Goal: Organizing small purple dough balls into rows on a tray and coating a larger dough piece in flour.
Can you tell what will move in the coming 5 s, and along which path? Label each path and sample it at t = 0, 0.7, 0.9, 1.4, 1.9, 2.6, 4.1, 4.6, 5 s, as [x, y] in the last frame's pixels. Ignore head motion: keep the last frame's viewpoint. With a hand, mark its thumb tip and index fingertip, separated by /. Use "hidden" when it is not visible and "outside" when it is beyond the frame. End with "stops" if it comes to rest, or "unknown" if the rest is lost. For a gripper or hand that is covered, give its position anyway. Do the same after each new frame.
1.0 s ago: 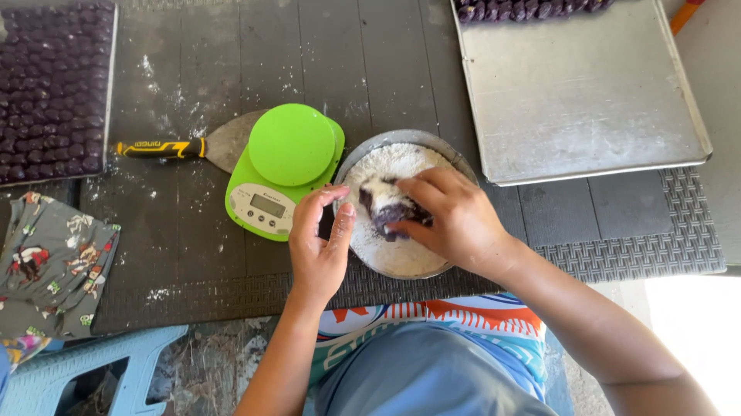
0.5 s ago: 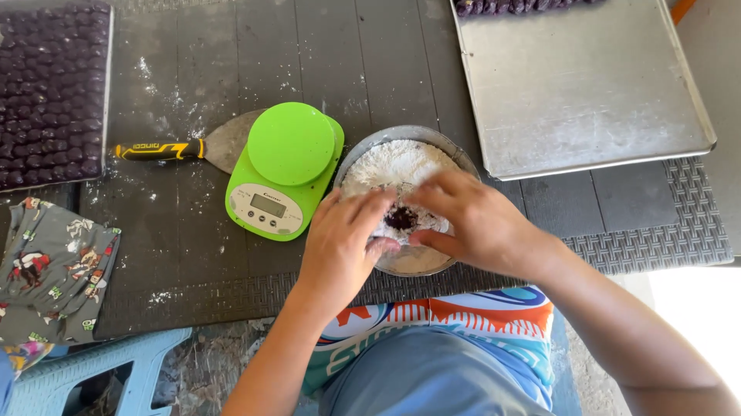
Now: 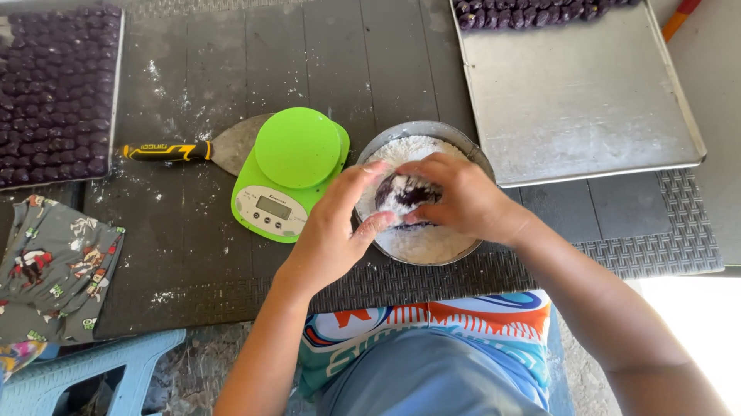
large purple dough lump: [405, 196] [448, 176] [449, 180] [450, 190] [440, 191] [465, 185] [453, 185] [460, 166] [523, 146]
left hand: [395, 217]/[386, 164] [483, 199]/[451, 115] [477, 193]/[447, 141] [432, 156]/[440, 135] [490, 216]/[452, 162] [520, 203]/[520, 172] [502, 186]/[485, 176] [444, 103]/[451, 64] [380, 195]/[350, 184]
right hand: [407, 216]/[399, 167] [460, 107]/[415, 134] [444, 125]/[418, 145] [484, 122]/[431, 142] [445, 131]/[401, 153] [491, 124]/[422, 146] [457, 126]/[432, 146] [506, 96]/[420, 115] [560, 96]/[502, 110]

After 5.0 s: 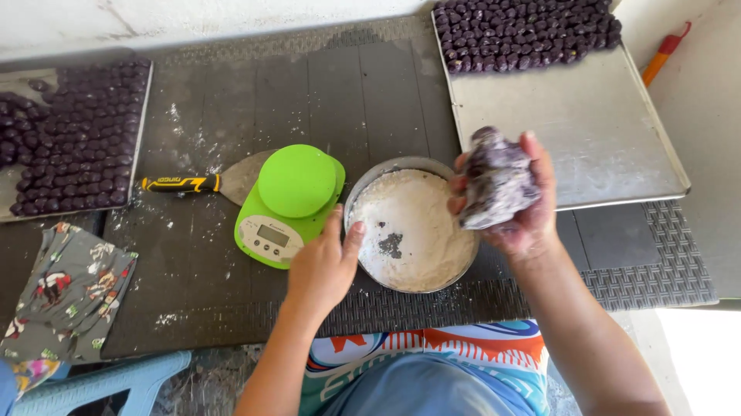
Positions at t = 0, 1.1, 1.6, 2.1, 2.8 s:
large purple dough lump: [498, 181] [437, 208] [387, 200] [360, 213] [370, 214]
metal bowl of flour: [412, 225] hidden [62, 283] stops
right hand: [529, 137]/[477, 149] [457, 170]/[426, 180] [368, 216]/[369, 187] [336, 253]/[347, 207] [353, 171]/[335, 186]

